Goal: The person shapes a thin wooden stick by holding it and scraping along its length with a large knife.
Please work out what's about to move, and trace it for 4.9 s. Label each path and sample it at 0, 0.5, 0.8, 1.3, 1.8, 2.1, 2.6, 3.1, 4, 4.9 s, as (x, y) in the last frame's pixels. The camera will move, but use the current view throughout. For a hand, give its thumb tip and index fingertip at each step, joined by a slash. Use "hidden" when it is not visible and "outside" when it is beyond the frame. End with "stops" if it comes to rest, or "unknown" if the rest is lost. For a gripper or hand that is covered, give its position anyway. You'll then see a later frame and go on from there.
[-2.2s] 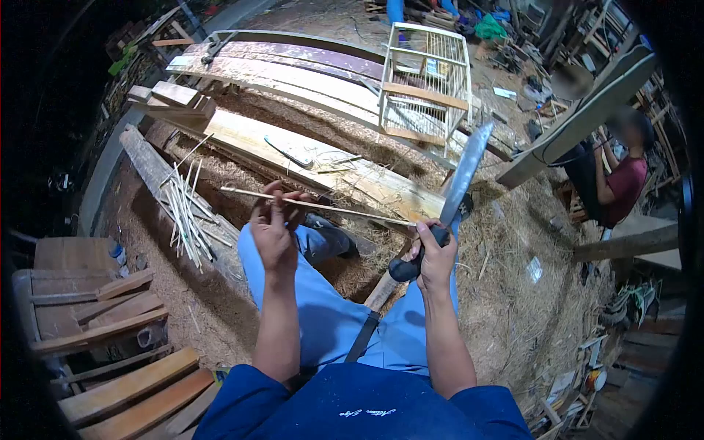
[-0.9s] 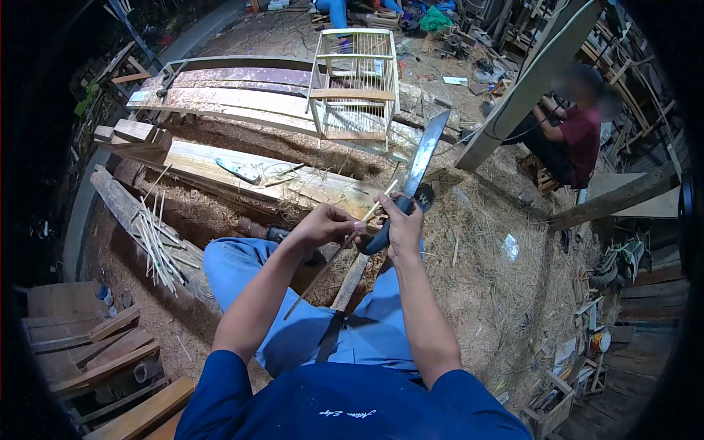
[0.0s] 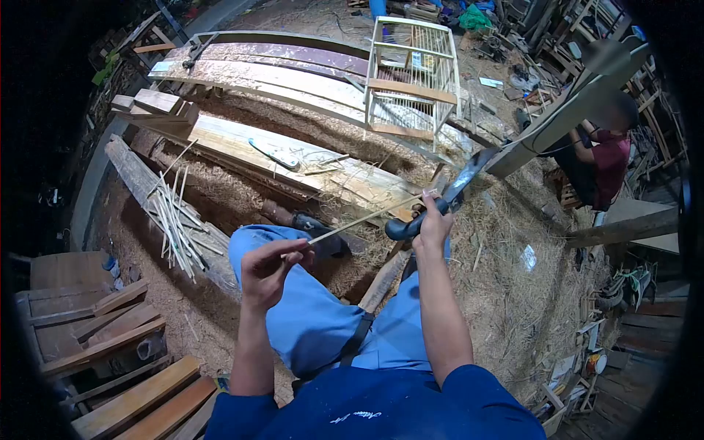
thin wooden stick: (361, 220) (326, 194) (340, 188) (350, 189) (343, 188) (347, 187) (350, 188) (356, 186) (362, 185) (353, 191)
large knife with black handle: (451, 194) (427, 220) (423, 219) (352, 196) (349, 201) (360, 210) (369, 215) (371, 214) (376, 209) (358, 209)
left hand: (300, 258)/(303, 242) (282, 193)/(287, 188) (303, 180)/(305, 178) (317, 183)/(313, 182) (310, 184)/(309, 186) (318, 181)/(317, 183) (316, 180)/(314, 185) (321, 179)/(320, 176) (331, 177)/(329, 179) (326, 190)/(319, 192)
right hand: (427, 191)/(431, 197) (410, 245)/(411, 247) (408, 249)/(409, 251) (365, 261)/(368, 222) (363, 253)/(367, 222) (370, 252)/(371, 228) (372, 253)/(377, 228) (377, 250)/(383, 228) (377, 243)/(381, 224) (368, 246)/(370, 228)

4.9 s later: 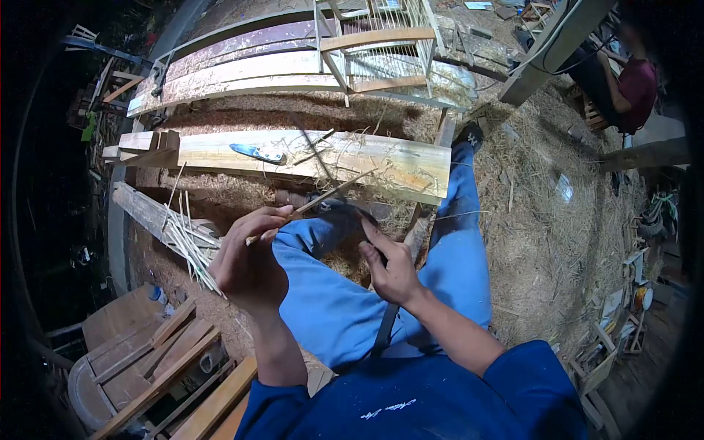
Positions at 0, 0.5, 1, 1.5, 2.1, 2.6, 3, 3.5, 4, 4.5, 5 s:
thin wooden stick: (308, 206) (305, 202) (307, 196) (302, 189) (308, 191) (307, 185) (313, 183) (308, 187) (310, 184) (307, 190) (303, 200)
large knife with black handle: (345, 200) (374, 184) (376, 185) (380, 184) (351, 170) (371, 166) (355, 167) (371, 167) (371, 169) (374, 167) (298, 192)
left hand: (269, 222)/(270, 219) (262, 218)/(268, 212) (255, 209)/(268, 207) (225, 228)/(257, 215) (231, 253)/(264, 234) (228, 237)/(262, 226) (233, 236)/(267, 223) (234, 235)/(264, 224) (237, 230)/(264, 223) (225, 250)/(255, 226) (227, 254)/(262, 239)
right hand: (365, 242)/(366, 217) (383, 223)/(386, 205) (383, 221)/(385, 202) (389, 217)/(393, 195) (366, 213)/(365, 183) (382, 202)/(381, 179) (369, 209)/(368, 180) (377, 207)/(377, 182) (377, 209)/(379, 185) (384, 203)/(384, 182) (340, 254)/(329, 215)

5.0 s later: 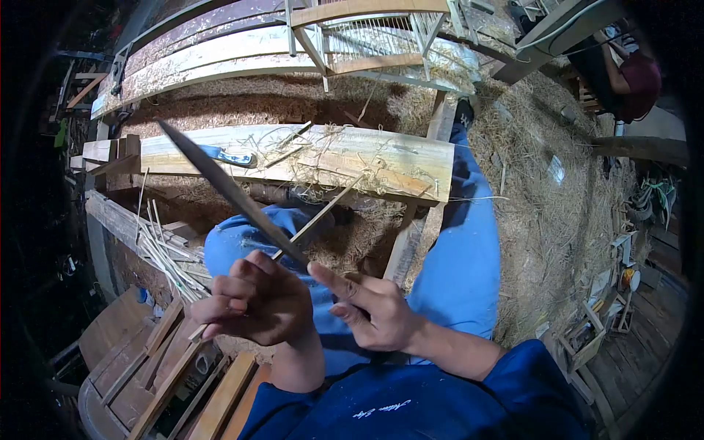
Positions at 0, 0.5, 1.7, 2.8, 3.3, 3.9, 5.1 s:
thin wooden stick: (282, 252) (277, 257) (289, 254) (295, 261) (295, 263) (294, 261) (289, 254)
large knife with black handle: (273, 233) (284, 230) (336, 202) (340, 215) (326, 217) (348, 211) (341, 218)
left hand: (201, 340)/(239, 316) (198, 336)/(238, 309) (212, 346)/(248, 306) (222, 353)/(247, 309) (226, 348)/(253, 310) (215, 344)/(243, 309) (208, 334)/(238, 296)
right hand: (335, 306)/(318, 265) (339, 299)/(324, 260) (364, 266)/(360, 223) (368, 283)/(362, 238) (360, 283)/(355, 238) (372, 271)/(363, 232) (369, 274)/(366, 228)

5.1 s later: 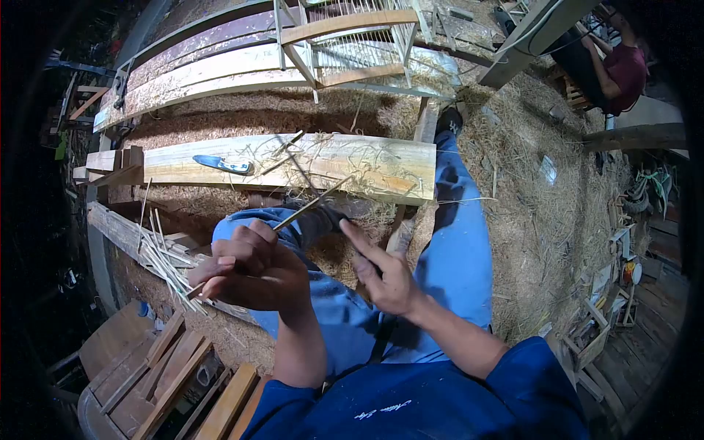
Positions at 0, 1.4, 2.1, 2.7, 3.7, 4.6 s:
large knife with black handle: (326, 207) (316, 204) (300, 206) (323, 192) (322, 199) (348, 196)
left hand: (202, 298)/(231, 266) (210, 311)/(248, 262) (211, 296)/(229, 244) (212, 280)/(236, 241) (215, 283)/(237, 243) (200, 287)/(220, 237)
right hand: (353, 258)/(347, 215) (349, 260)/(345, 221) (337, 271)/(327, 228) (345, 246)/(340, 206) (348, 251)/(340, 212) (354, 237)/(359, 208)

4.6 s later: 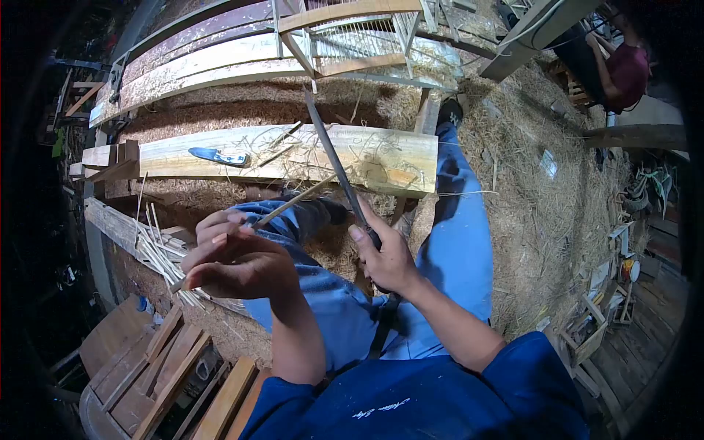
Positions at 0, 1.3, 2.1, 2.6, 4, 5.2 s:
large knife with black handle: (348, 189) (342, 187) (333, 195) (322, 201) (330, 206) (359, 187)
left hand: (194, 289)/(215, 235) (190, 300)/(229, 263) (182, 281)/(213, 239) (195, 287)/(234, 242) (193, 288)/(233, 247) (185, 283)/(239, 256)
right hand: (355, 231)/(359, 202) (357, 226)/(354, 208) (353, 238)/(350, 216) (352, 247)/(348, 224) (356, 241)/(352, 219) (374, 227)/(372, 212)

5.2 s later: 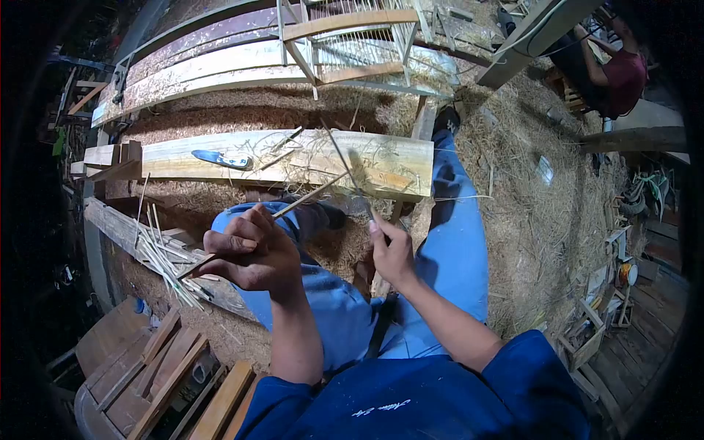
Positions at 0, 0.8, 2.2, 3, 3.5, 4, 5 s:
thin wooden stick: (271, 218) (274, 218) (266, 211) (267, 219) (266, 217) (256, 219) (253, 225)
large knife with black handle: (357, 190) (351, 201) (365, 192) (368, 193) (358, 198) (343, 191) (336, 188)
left hand: (190, 274)/(243, 249) (195, 279)/(237, 244) (189, 265)/(236, 233) (190, 271)/(237, 239) (192, 269)/(239, 242) (183, 265)/(225, 239) (191, 273)/(233, 245)
right hand: (372, 229)/(370, 214) (369, 232)/(367, 211) (387, 224)/(385, 206) (389, 223)/(386, 205) (380, 235)/(376, 214) (361, 221)/(360, 202) (348, 218)/(349, 200)

